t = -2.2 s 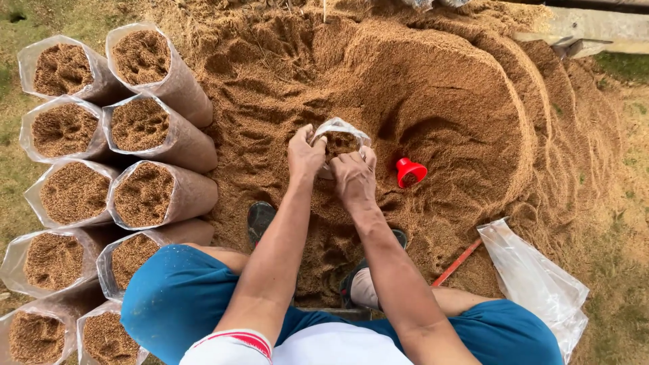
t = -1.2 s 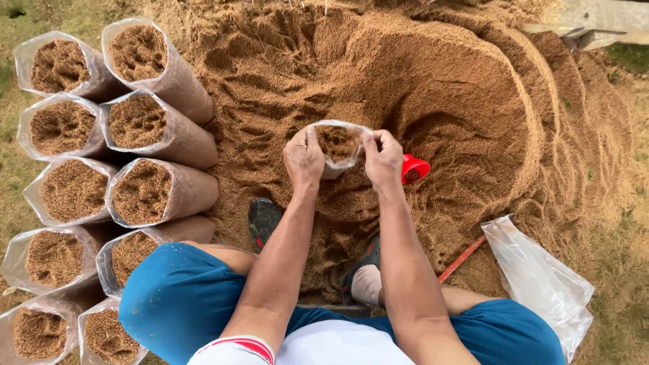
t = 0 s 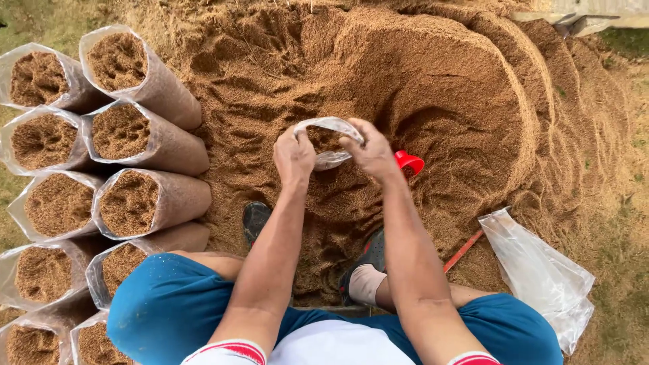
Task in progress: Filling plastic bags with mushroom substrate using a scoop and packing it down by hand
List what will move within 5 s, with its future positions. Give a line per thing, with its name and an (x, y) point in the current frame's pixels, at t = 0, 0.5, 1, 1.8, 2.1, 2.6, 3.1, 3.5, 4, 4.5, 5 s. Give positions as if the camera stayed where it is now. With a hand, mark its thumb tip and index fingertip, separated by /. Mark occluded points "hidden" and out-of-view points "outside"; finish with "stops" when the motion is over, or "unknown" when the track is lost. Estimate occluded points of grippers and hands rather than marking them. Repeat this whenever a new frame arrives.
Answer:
clear plastic bag of substrate: (329, 142) (339, 140) (334, 136) (335, 127) (339, 124) (341, 121) (332, 131) stops
red plastic funnel scoop: (409, 163) (404, 164) (413, 147) (380, 155) (398, 141) (373, 115) (398, 117) (398, 148) (372, 43) (369, 96) (403, 117)
left hand: (299, 132)/(301, 128) (327, 123)/(318, 105) (321, 138)/(287, 127) (322, 138)/(326, 155) (327, 141)/(329, 149) (338, 138)/(335, 142) (327, 148)/(326, 158) (328, 155)/(324, 161) (314, 147)/(307, 152) (313, 146)/(296, 147) (315, 144)/(302, 149)
right hand: (348, 135)/(349, 126) (414, 170)/(414, 158) (420, 151)/(427, 141) (377, 158)/(387, 152) (397, 148)/(408, 141) (364, 132)/(387, 112) (393, 136)/(421, 131) (396, 150)/(417, 152) (375, 59)/(376, 39) (385, 112)/(370, 88) (401, 127)/(409, 113)

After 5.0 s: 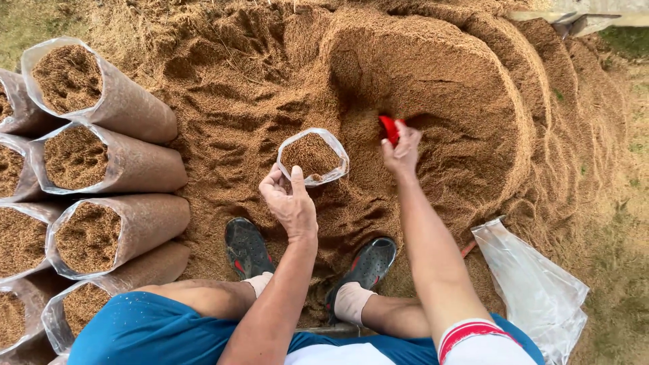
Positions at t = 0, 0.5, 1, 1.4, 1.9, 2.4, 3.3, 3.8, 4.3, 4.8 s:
clear plastic bag of substrate: (312, 157) (323, 150) (330, 143) (321, 147) (316, 166) (314, 165) (313, 158) (310, 162) (313, 178) (308, 167)
red plastic funnel scoop: (390, 130) (380, 150) (379, 161) (343, 171) (376, 166) (372, 195) stops
left hand: (293, 167)/(280, 171) (304, 161)/(300, 166) (324, 152)/(317, 160) (314, 159)/(308, 168) (300, 174)/(301, 184) (288, 171)/(292, 181) (282, 143)/(285, 143) (284, 150)/(288, 151) (297, 163)/(287, 164) (321, 158)/(328, 172)
right hand: (389, 139)/(397, 124) (373, 156)/(383, 148) (378, 155)/(408, 142) (345, 162)/(375, 146) (375, 161)/(400, 163) (345, 167)/(345, 176) (317, 180)/(316, 178) (313, 193)/(310, 157) (345, 169)/(346, 166) (345, 156)/(345, 161)

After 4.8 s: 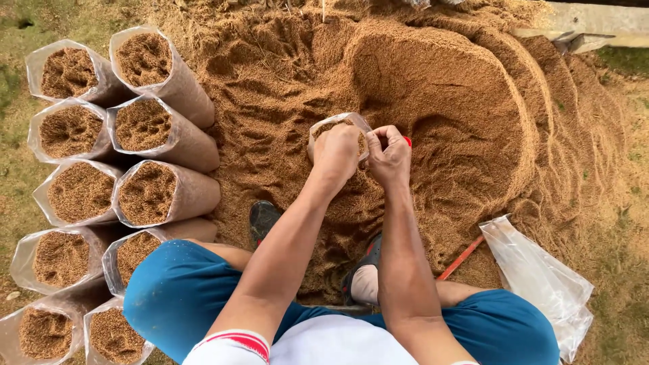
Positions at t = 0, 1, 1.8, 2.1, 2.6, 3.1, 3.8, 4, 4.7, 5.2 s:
red plastic funnel scoop: (408, 142) (408, 142) (408, 142) (408, 142) (408, 142) (408, 142) (400, 145) (399, 146) (398, 166) (385, 162)
left hand: (351, 132)/(356, 144) (317, 122)/(318, 123) (309, 135)/(309, 124) (308, 135)/(310, 131) (313, 145)/(309, 128) (326, 128)/(329, 134) (340, 132)/(351, 130) (340, 136)/(354, 136) (331, 149)/(313, 126) (329, 149)/(324, 126)
right hand: (371, 133)/(369, 138) (328, 180)/(331, 135) (323, 161)/(319, 157) (320, 154)/(317, 152) (340, 160)/(334, 162) (348, 122)/(350, 131) (389, 131)/(393, 138) (397, 146)/(416, 148) (392, 171)/(402, 167) (380, 166)/(386, 165)

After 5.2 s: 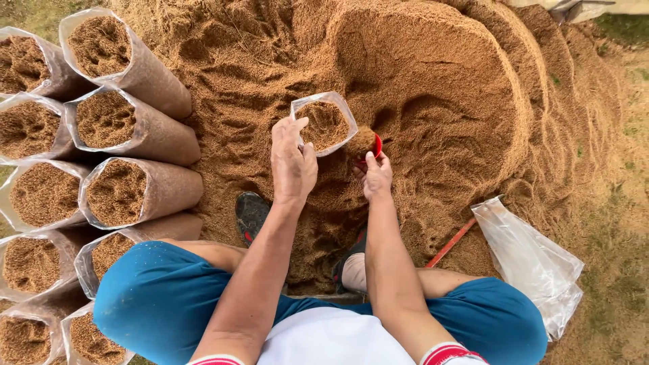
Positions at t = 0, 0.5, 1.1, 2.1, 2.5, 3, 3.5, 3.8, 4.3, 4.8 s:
red plastic funnel scoop: (372, 148) (389, 105) (394, 102) (387, 125) (373, 129) (377, 102) (391, 102) (400, 129) (391, 178) (360, 165)
left hand: (310, 138)/(303, 114) (315, 132)/(306, 98) (327, 134)/(315, 122) (315, 138)/(303, 132) (304, 138)/(305, 117) (303, 131)/(307, 102) (334, 146)/(320, 134) (341, 153)/(340, 126) (339, 152)/(331, 124) (322, 156)/(326, 158)
right hand: (368, 152)/(376, 150) (383, 120)/(407, 106) (388, 122)/(420, 113) (384, 131)/(400, 122) (372, 135)/(381, 131) (376, 121)/(400, 102) (388, 123)/(419, 111) (403, 140)/(420, 138) (387, 181)/(407, 181) (357, 169)/(369, 166)

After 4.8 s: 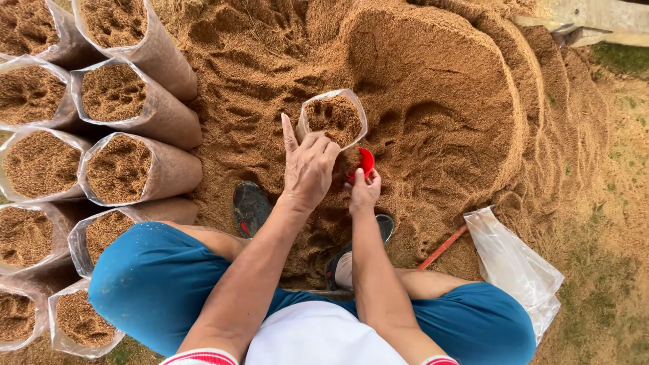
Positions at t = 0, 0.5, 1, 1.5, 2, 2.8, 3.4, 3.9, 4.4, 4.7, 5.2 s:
red plastic funnel scoop: (362, 164) (404, 109) (361, 114) (400, 106) (396, 155) stops
left hand: (332, 150)/(336, 153) (348, 140)/(339, 135) (316, 131)/(319, 116) (364, 146)/(348, 122) (322, 122)/(320, 124) (309, 123)/(322, 115) (310, 125)/(323, 114) (310, 120)/(322, 110) (313, 108)/(321, 99) (311, 108)/(319, 98) (307, 109)/(318, 99)
right hand: (359, 168)/(371, 166) (404, 129)/(422, 117) (348, 132)/(379, 112) (400, 127)/(413, 121) (396, 157)/(406, 166) (349, 154)/(358, 150) (363, 156)/(369, 153) (386, 78)/(388, 65) (329, 143)/(321, 110) (330, 153)/(331, 105) (324, 136)/(323, 114)

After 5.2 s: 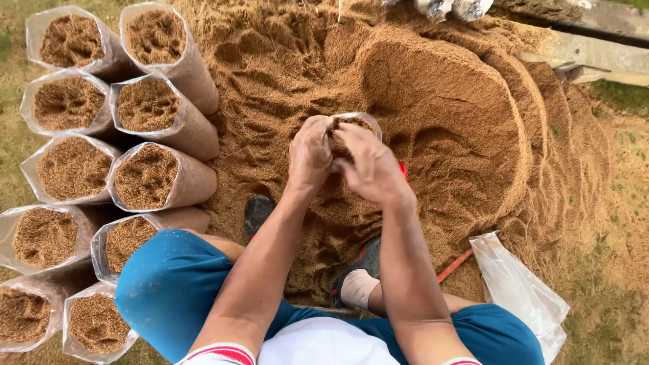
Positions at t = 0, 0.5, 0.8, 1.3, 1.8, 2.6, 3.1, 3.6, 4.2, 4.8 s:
clear plastic bag of substrate: (351, 138) (352, 141) (353, 143) (339, 145) (346, 139) (350, 140) (338, 94) outside outside outside
left hand: (321, 133)/(332, 124) (321, 137)/(325, 141) (334, 135)/(337, 139) (373, 138)/(380, 143) (329, 138)/(315, 128) (317, 136)/(325, 140) (277, 81)/(290, 114) unknown
right hand: (336, 159)/(336, 138) (337, 143)/(331, 150) (375, 138)/(382, 144) (379, 153)/(377, 164) (348, 148)/(350, 143) (378, 146)/(374, 145) (382, 99)/(385, 106) outside outside outside

